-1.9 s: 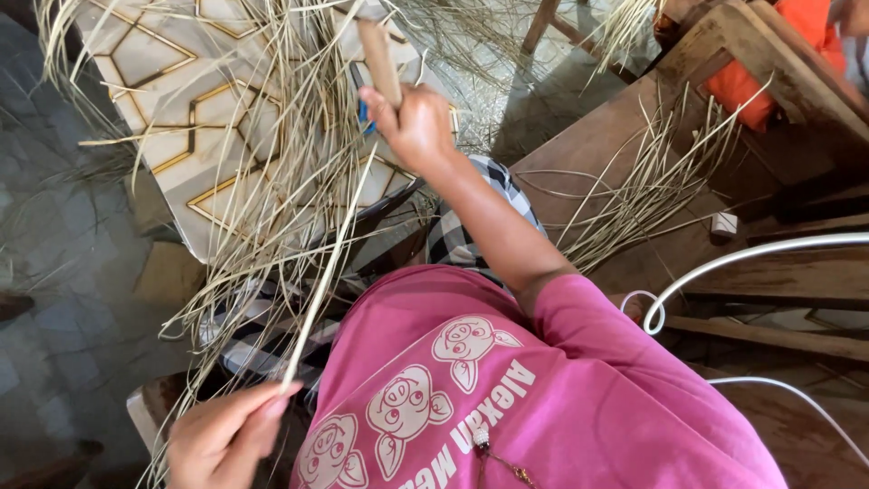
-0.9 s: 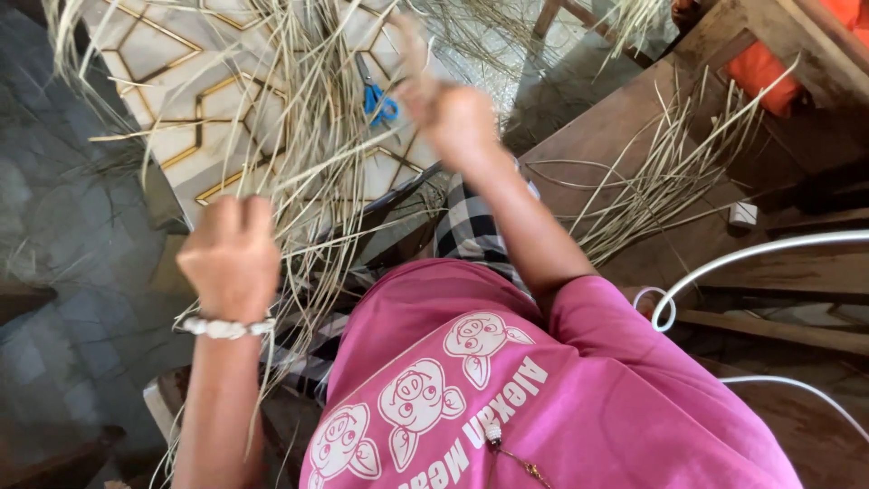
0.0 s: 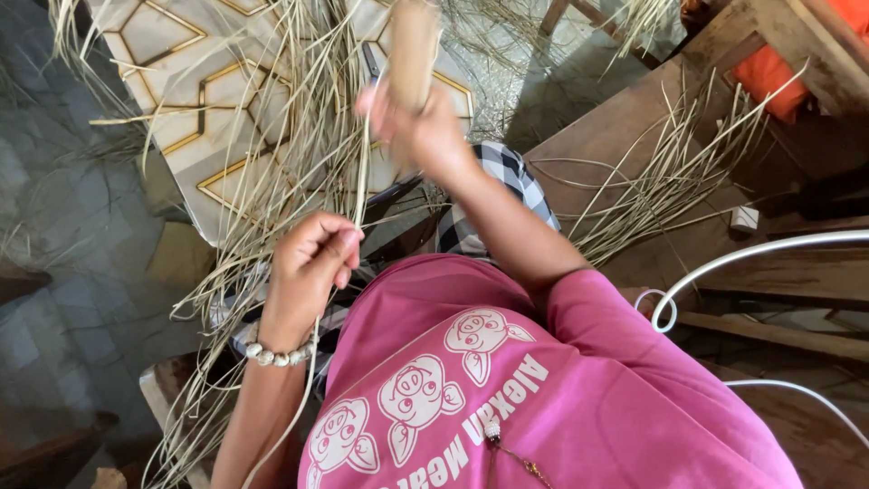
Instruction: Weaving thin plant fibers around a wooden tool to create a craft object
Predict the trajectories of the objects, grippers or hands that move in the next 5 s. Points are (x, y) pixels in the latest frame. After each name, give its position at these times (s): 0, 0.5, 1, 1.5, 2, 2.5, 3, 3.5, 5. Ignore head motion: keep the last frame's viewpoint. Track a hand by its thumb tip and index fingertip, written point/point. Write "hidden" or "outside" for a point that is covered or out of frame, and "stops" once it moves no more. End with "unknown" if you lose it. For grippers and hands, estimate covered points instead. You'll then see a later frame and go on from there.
wooden hand tool: (411, 65) (366, 132) (328, 187) (369, 184) (402, 195) (409, 243) (419, 251) (417, 210) (417, 232)
thin plant fiber strand: (361, 190) (327, 177) (277, 181) (313, 186) (347, 186) (368, 177) (360, 179) (348, 191) (346, 210)
left hand: (352, 237)/(360, 244) (339, 229)/(345, 222) (298, 192)/(292, 191) (334, 197)/(328, 190) (359, 199)/(351, 189) (382, 199)/(373, 192) (363, 182)/(361, 182) (375, 214)/(373, 205) (357, 230)/(362, 219)
right hand: (385, 107)/(383, 121) (275, 37)/(295, 31) (313, 227)/(312, 229) (336, 217)/(334, 222) (359, 229)/(365, 242) (371, 247)/(373, 252) (377, 266)/(379, 270) (384, 234)/(381, 235) (379, 259)/(378, 265)

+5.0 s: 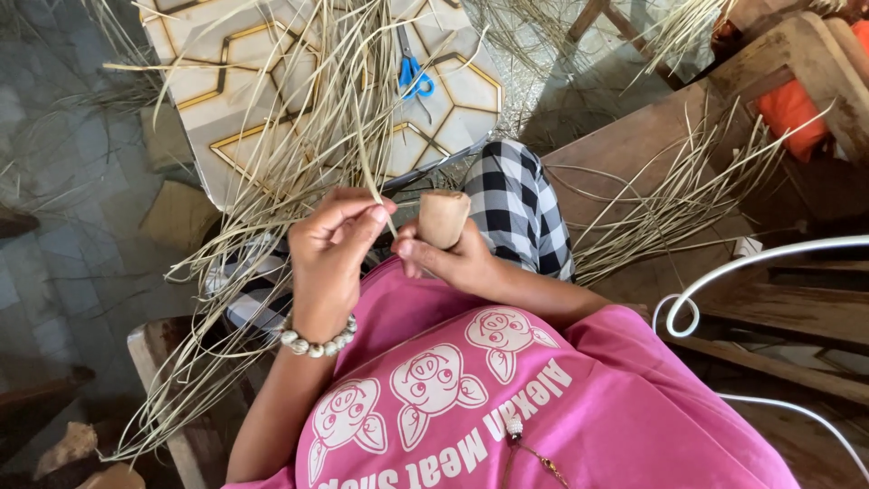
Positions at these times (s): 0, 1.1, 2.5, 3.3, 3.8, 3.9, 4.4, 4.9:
wooden hand tool: (443, 221) (441, 254) (454, 200) (445, 275) (462, 206) (462, 205) (448, 234) (455, 214)
thin plant fiber strand: (375, 190) (395, 196) (393, 196) (400, 199) (399, 202) (397, 203) (385, 204) (398, 205)
left hand: (385, 212)/(392, 201) (403, 227)/(398, 227) (423, 221)/(418, 206) (409, 225)/(406, 223) (414, 224)/(413, 211) (413, 225)/(409, 217) (402, 222)/(395, 214) (417, 228)/(413, 217)
right hand: (400, 244)/(399, 251) (398, 257)/(399, 261) (409, 227)/(407, 235) (405, 265)/(408, 267) (418, 233)/(414, 243) (417, 234)/(413, 245) (408, 260)/(408, 262) (410, 230)/(409, 242)

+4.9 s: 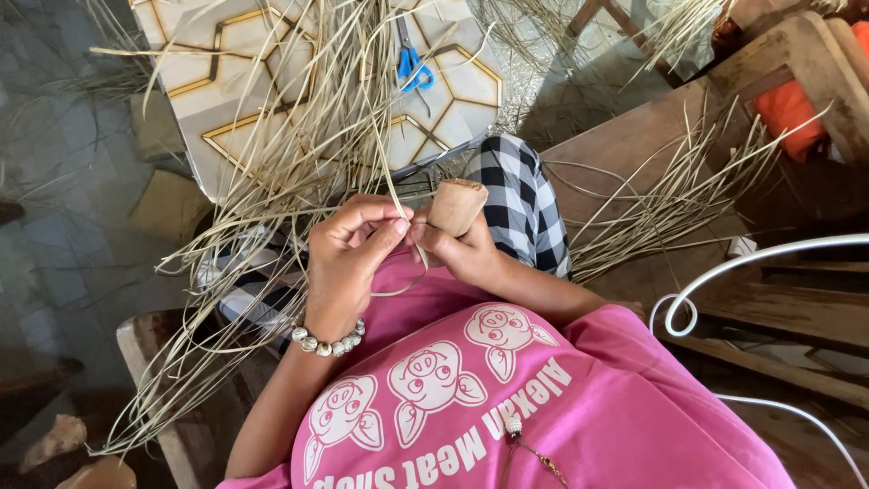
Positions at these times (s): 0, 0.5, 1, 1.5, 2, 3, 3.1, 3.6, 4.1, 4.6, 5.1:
wooden hand tool: (455, 211) (454, 203) (454, 205) (461, 219) (451, 190) (465, 183) (462, 184) (457, 190) (463, 166) stops
thin plant fiber strand: (396, 201) (397, 202) (398, 203) (402, 202) (405, 206) (421, 187) (430, 191) (424, 189) (424, 208) stops
left hand: (416, 225)/(412, 214) (411, 227)/(410, 218) (413, 222)/(410, 219) (403, 219)/(403, 218) (410, 229)/(407, 222) (408, 216)/(401, 219) (412, 218)/(405, 221) (411, 216)/(406, 219) (420, 230)/(422, 224) (428, 237)/(427, 229) (433, 240)/(432, 234)
right hand: (409, 226)/(407, 239) (411, 233)/(412, 240) (410, 231)/(411, 239) (410, 224)/(413, 225) (414, 225)/(415, 234) (419, 213)/(423, 209) (416, 213)/(417, 209) (416, 212)/(418, 215) (424, 197)/(427, 202) (421, 206)/(421, 205) (415, 215)/(417, 216)

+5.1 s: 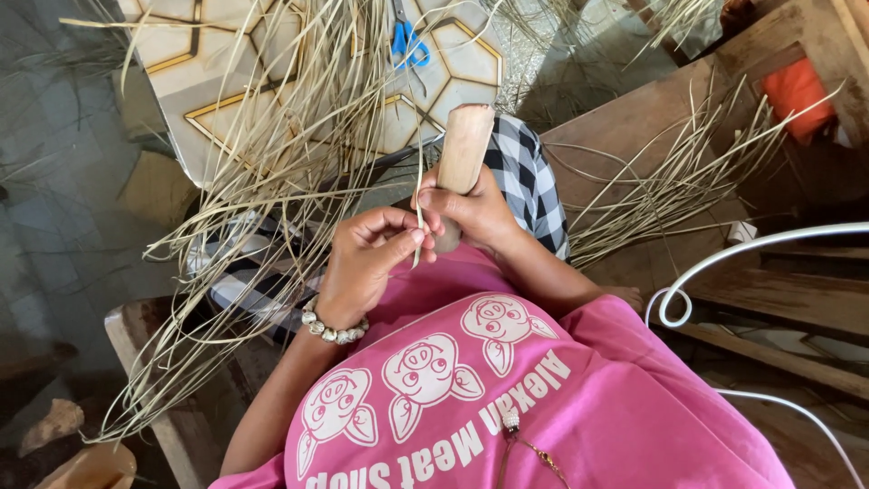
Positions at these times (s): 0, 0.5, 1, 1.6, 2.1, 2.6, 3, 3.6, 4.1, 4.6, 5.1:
wooden hand tool: (463, 158) (457, 173) (444, 204) (421, 209) (430, 206) (412, 262) (442, 219) (444, 199) (436, 221) (422, 267) (442, 216)
thin plant fiber strand: (418, 201) (416, 190) (406, 183) (370, 193) (369, 198) (370, 193) (391, 207) (383, 201) (384, 200) (385, 198) (381, 205)
left hand: (430, 231)/(429, 224) (421, 225)/(422, 217) (402, 228)/(411, 221) (382, 212)/(384, 210) (387, 215)/(387, 209) (383, 211)/(382, 206) (385, 222)/(382, 206) (396, 221)/(393, 212) (396, 215)/(390, 212) (393, 221)/(387, 216) (392, 225)/(389, 216)
right hand: (412, 205)/(414, 205) (416, 207)/(416, 207) (410, 211)/(410, 214) (395, 244)/(394, 237) (405, 249)/(407, 240) (393, 263)/(406, 264) (403, 263)/(415, 262) (399, 229)/(401, 228) (396, 238)/(406, 245) (386, 262)/(397, 262) (402, 250)/(406, 245)

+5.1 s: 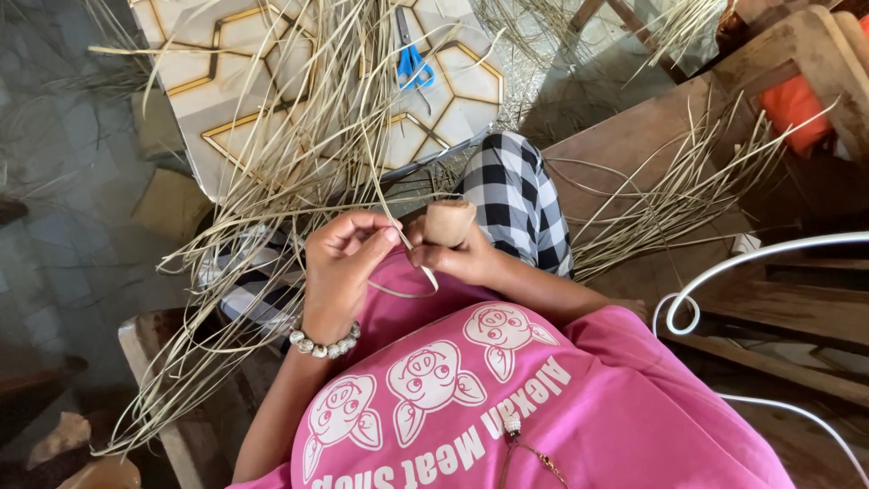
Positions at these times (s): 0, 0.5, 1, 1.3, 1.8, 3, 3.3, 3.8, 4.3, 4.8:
wooden hand tool: (447, 224) (451, 210) (449, 203) (450, 203) (443, 223) (453, 210) (457, 214) (441, 236) (442, 254) (442, 210)
thin plant fiber strand: (388, 213) (390, 208) (387, 211) (382, 213) (380, 212) (389, 211) (391, 210) (388, 209) (387, 211) (370, 204)
left hand: (399, 232)/(396, 223) (417, 232)/(410, 222) (425, 234)/(424, 224) (415, 233)/(414, 224) (401, 228)/(400, 217) (409, 228)/(409, 223) (406, 228)/(405, 226) (397, 228)/(397, 223) (401, 229)/(398, 224) (389, 217)/(386, 209)
right hand: (408, 257)/(412, 252) (407, 244)/(408, 252) (410, 243)/(413, 245) (413, 245)/(415, 247) (407, 255)/(411, 253) (409, 242)/(411, 234) (408, 241)/(413, 241) (404, 245)/(412, 252) (407, 257)/(415, 264) (401, 240)/(405, 230)

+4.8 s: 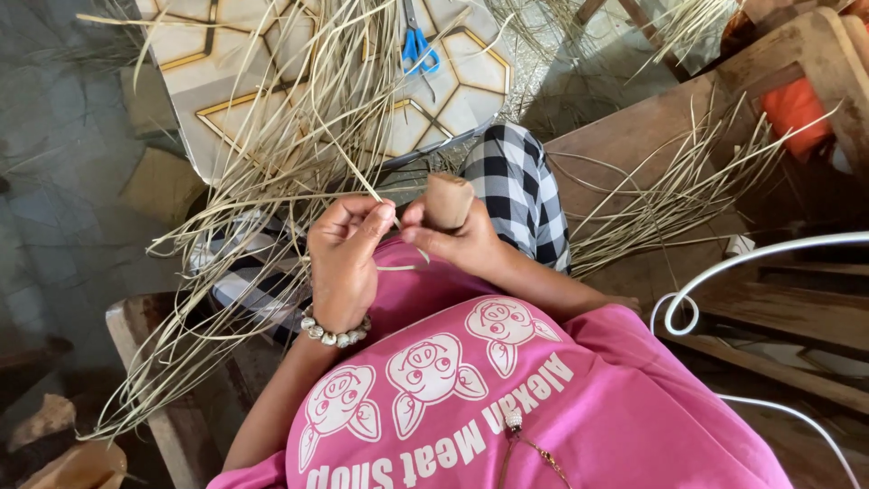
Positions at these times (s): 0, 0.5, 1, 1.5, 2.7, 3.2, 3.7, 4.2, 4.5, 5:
wooden hand tool: (447, 202) (460, 201) (444, 221) (434, 265) (465, 145) (382, 159) (410, 209) (394, 276) (397, 280) (443, 152)
thin plant fiber strand: (373, 194) (393, 201) (388, 202) (389, 203) (416, 173) (361, 200) (384, 222) (365, 218) (332, 216) (397, 177)
left hand: (393, 208)/(390, 200) (414, 219)/(410, 207) (403, 214)/(403, 212) (399, 221)/(396, 221) (408, 201)/(408, 197) (353, 184)/(350, 179) (379, 197)/(374, 193) (361, 180)/(361, 178) (294, 145)/(280, 151) (385, 195)/(389, 169)
right hand: (404, 232)/(408, 222) (414, 220)/(415, 233) (407, 230)/(415, 241) (406, 249)/(409, 256) (419, 162)/(410, 165) (347, 204)/(359, 184) (383, 217)/(388, 221) (369, 274)/(387, 271) (379, 286)/(389, 281) (395, 182)/(397, 181)

